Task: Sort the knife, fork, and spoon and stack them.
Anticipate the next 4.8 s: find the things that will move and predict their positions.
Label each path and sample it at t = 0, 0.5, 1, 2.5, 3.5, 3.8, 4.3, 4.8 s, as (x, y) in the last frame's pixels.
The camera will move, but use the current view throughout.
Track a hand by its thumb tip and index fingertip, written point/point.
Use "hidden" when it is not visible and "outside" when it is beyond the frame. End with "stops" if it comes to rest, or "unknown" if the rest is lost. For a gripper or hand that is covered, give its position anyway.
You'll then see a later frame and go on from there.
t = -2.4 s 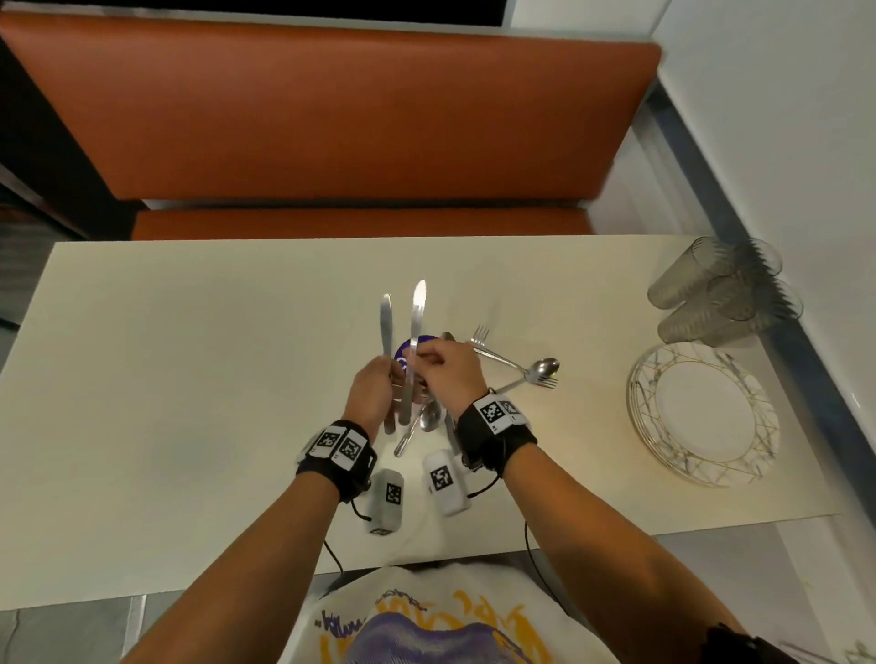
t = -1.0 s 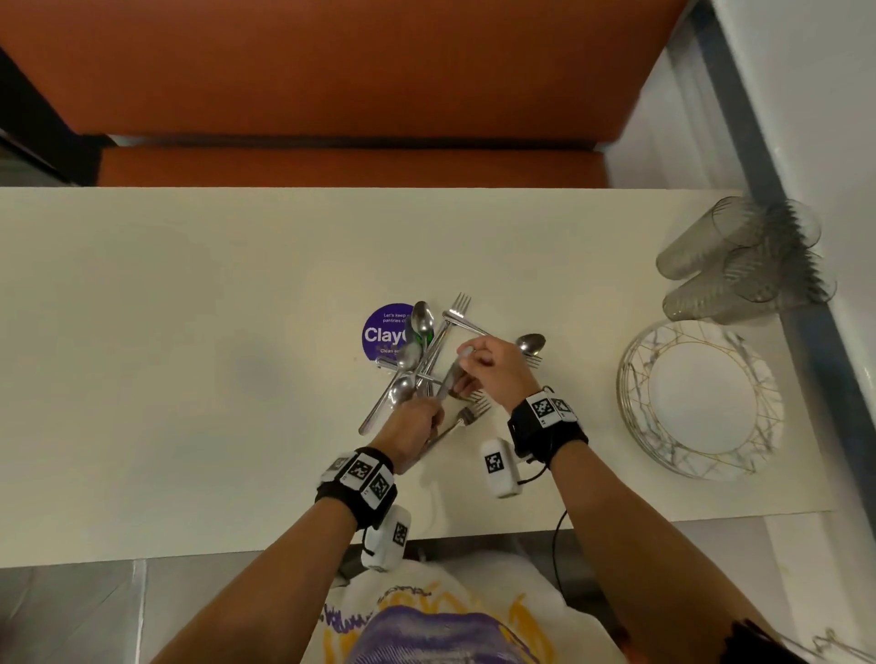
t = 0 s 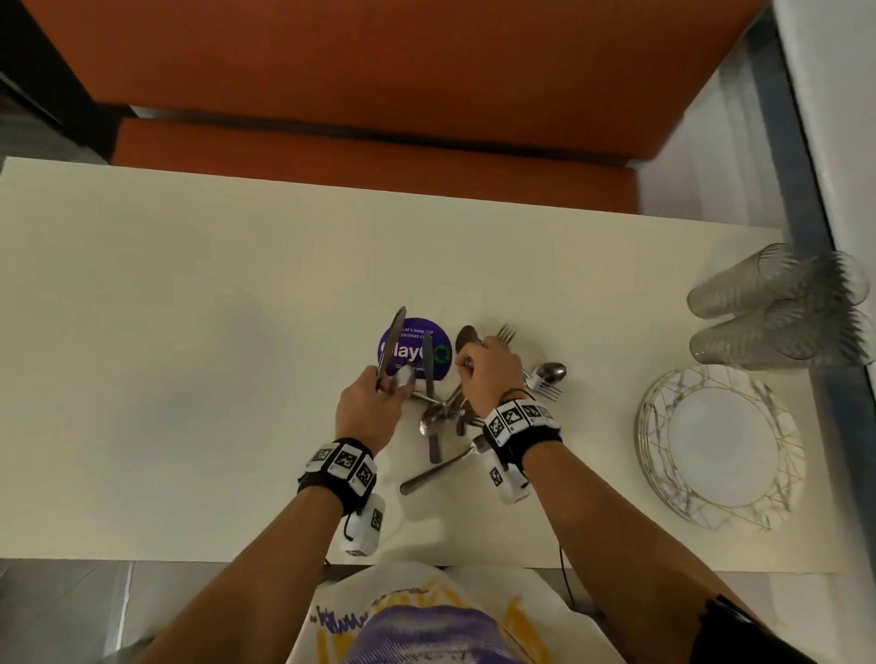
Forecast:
silver table knives: (387, 359) (379, 357) (359, 355) (456, 364) (462, 368) (463, 367) (464, 364) (421, 306)
left hand: (408, 379)/(390, 395) (401, 378)/(375, 396) (375, 378)/(360, 392) (454, 358)/(468, 373) (454, 363)/(464, 388) (452, 367)/(454, 393) (449, 389)/(442, 403) (372, 318)/(376, 313)
right hand: (458, 366)/(459, 363) (420, 365)/(437, 363) (416, 364)/(431, 368) (468, 331)/(465, 323) (475, 324)/(480, 328) (483, 315)/(483, 307) (508, 314)/(489, 315) (483, 297)/(474, 298)

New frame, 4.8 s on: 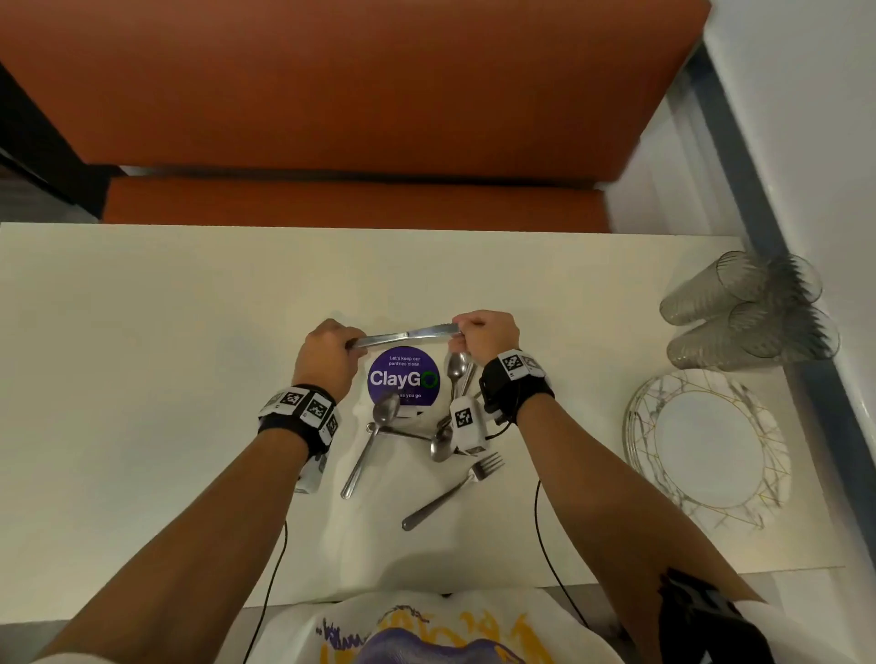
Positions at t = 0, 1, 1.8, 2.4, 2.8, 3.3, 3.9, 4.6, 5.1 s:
silver spoons: (370, 442) (370, 442) (370, 442) (372, 431) (363, 410) (402, 396) (410, 363) (440, 374) (430, 361)
silver spoon: (450, 429) (450, 429) (450, 429) (450, 429) (450, 429) (453, 428) (460, 378) hidden hidden
left hand: (359, 350)/(363, 345) (365, 347)/(368, 338) (355, 350)/(350, 330) (373, 442)/(365, 433) (356, 422)/(358, 421) (390, 415)/(409, 417) (404, 380)/(421, 376) (430, 385)/(449, 384) (421, 382)/(432, 398)
right hand: (464, 322)/(456, 324) (455, 346)/(454, 343) (459, 343)/(455, 332) (428, 416)/(419, 413) (470, 410)/(459, 406) (463, 431)/(451, 418) (462, 367)/(463, 368) (459, 350)/(454, 352) (462, 329)/(457, 336)

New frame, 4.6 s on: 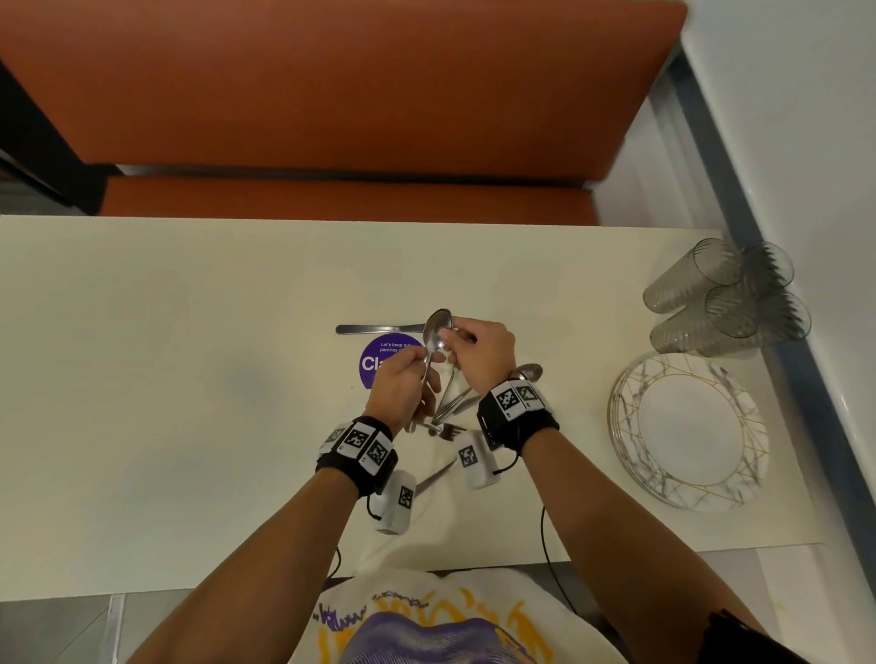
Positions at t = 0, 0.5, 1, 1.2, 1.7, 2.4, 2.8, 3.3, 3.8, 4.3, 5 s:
silver spoons: (428, 355) (419, 342) (409, 351) (405, 342) (443, 339) (444, 347) (444, 358) (458, 347) (466, 330) (464, 340) (405, 348)
silver spoon: (449, 386) (449, 386) (449, 386) (451, 373) (458, 324) hidden hidden hidden hidden hidden hidden
silver spoon: (476, 397) (476, 397) (476, 397) (476, 397) (476, 397) (476, 397) (510, 383) (578, 351) (552, 323) hidden hidden
left hand: (419, 365)/(437, 364) (410, 363)/(421, 378) (398, 369)/(410, 378) (392, 360)/(407, 371) (431, 346)/(446, 355) (430, 364)/(444, 373) (432, 374)/(444, 385) (443, 365)/(459, 373) (452, 345)/(467, 353) (447, 358)/(472, 353) (369, 358)/(372, 353)
right hand: (447, 331)/(442, 333) (449, 311)/(445, 318) (465, 347)/(467, 344) (470, 337)/(470, 335) (475, 300)/(477, 297) (520, 316)/(509, 313) (530, 366)/(536, 370) (578, 330)/(570, 327) (537, 295)/(533, 289) (486, 304)/(482, 299) (447, 337)/(446, 336)

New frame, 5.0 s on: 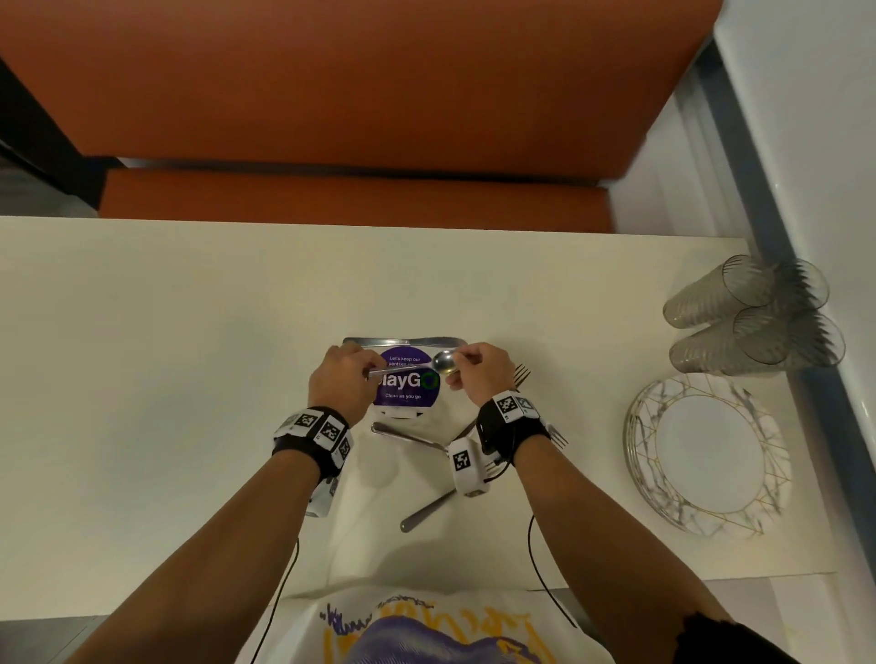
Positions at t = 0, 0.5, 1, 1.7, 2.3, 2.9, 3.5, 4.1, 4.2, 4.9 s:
silver forks: (441, 502) (441, 502) (441, 502) (441, 502) (488, 447) (477, 386) (499, 355) (505, 364) (503, 365) (484, 367)
silver fork: (554, 435) (554, 435) (554, 435) (554, 435) (554, 435) (554, 435) (598, 425) hidden hidden hidden
left hand: (378, 374)/(380, 369) (373, 374)/(380, 364) (375, 379)/(375, 363) (464, 466)/(458, 456) (494, 434)/(492, 426) (482, 393)/(489, 401) (497, 367)/(508, 372) (498, 369)/(515, 382) (493, 371)/(513, 385) (482, 374)/(497, 380)
right hand: (459, 354)/(458, 352) (460, 358)/(456, 355) (465, 359)/(462, 358) (519, 429)/(514, 424) (525, 428)/(517, 431) (558, 410)/(562, 408) (584, 398)/(586, 400) (530, 350)/(545, 336) (526, 349)/(533, 336) (519, 345)/(527, 338)

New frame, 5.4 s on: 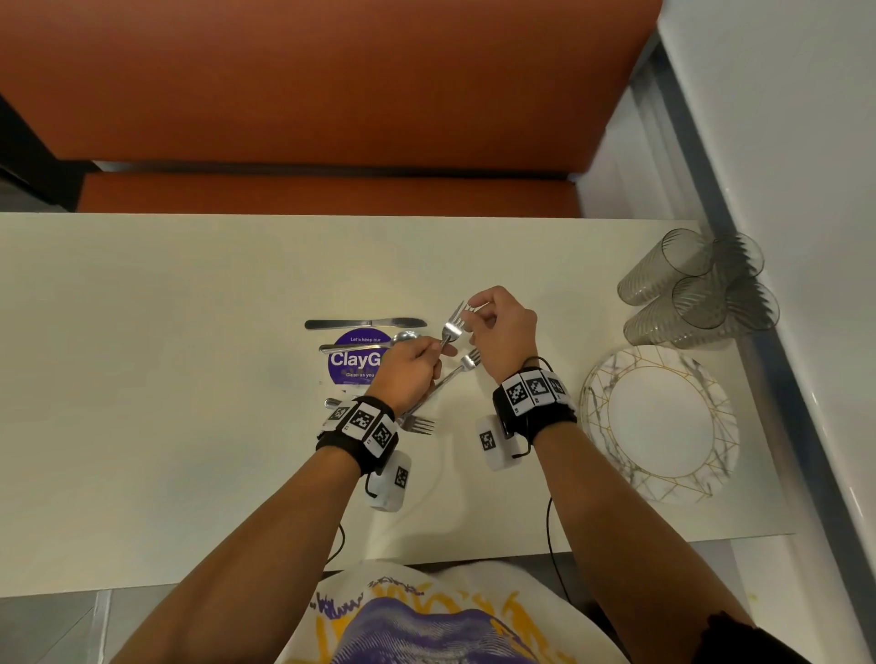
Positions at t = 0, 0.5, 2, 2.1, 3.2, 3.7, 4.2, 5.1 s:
silver forks: (445, 338) (430, 337) (406, 337) (407, 336) (349, 367) (366, 377) (370, 360) (369, 365)
silver fork: (404, 423) (404, 423) (404, 423) (404, 423) (385, 415) hidden hidden hidden
left hand: (432, 341)/(452, 352) (419, 344)/(430, 358) (395, 339)/(413, 357) (394, 338)/(411, 358) (344, 369)/(349, 388) (365, 369)/(375, 390) (365, 360)/(376, 382) (344, 375)/(346, 366)
right hand: (472, 313)/(473, 307) (490, 332)/(493, 329) (430, 311)/(423, 304) (430, 311)/(422, 305) (424, 411)/(419, 410) (402, 343)/(398, 339) (406, 331)/(407, 318) (421, 356)/(416, 355)

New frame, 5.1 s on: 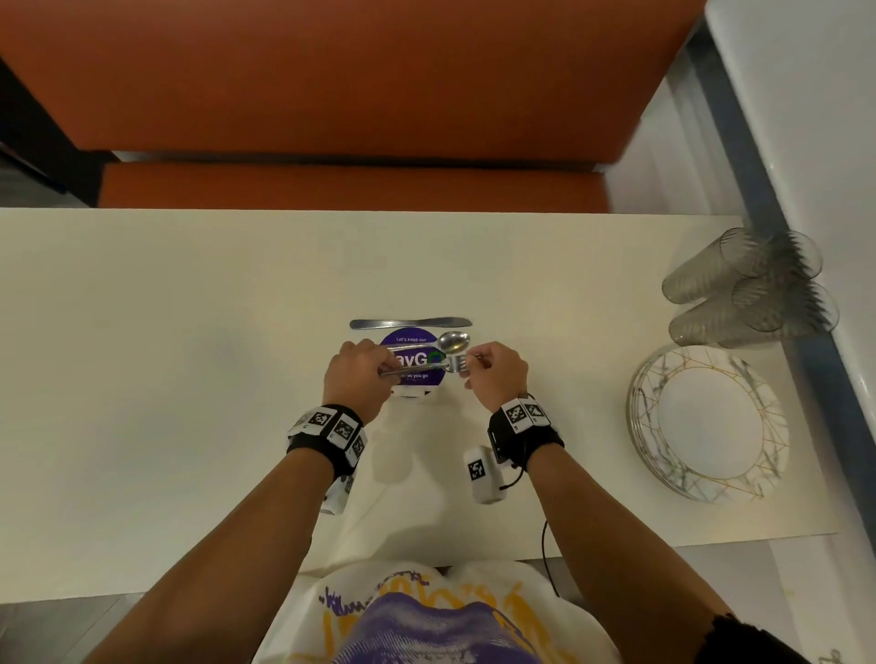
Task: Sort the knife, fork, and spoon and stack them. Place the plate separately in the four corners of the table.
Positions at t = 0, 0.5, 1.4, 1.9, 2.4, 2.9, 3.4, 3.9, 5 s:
silver forks: (422, 367) (420, 373) (438, 376) stops
stack of white gold-patterned plates: (708, 422) (708, 422) (708, 422) (708, 422) (701, 420) (662, 415) (522, 368) (431, 332) (390, 288)
white gold-patterned plate: hidden hidden hidden hidden hidden hidden hidden (470, 318) (536, 279)
left hand: (395, 376)/(396, 368) (385, 381)/(389, 371) (429, 371)/(436, 364) (608, 386)/(616, 383) (672, 406)/(639, 363) (623, 397)/(596, 371) (457, 349)/(451, 345) (356, 311)/(343, 304) (320, 286)/(315, 279)
right hand: (472, 357)/(467, 356) (467, 366)/(467, 364) (519, 386)/(509, 381) (712, 413)/(701, 401) (753, 426)/(777, 403) (715, 414)/(733, 405) (590, 359)/(607, 341) (548, 314)/(549, 304) (584, 297)/(599, 294)

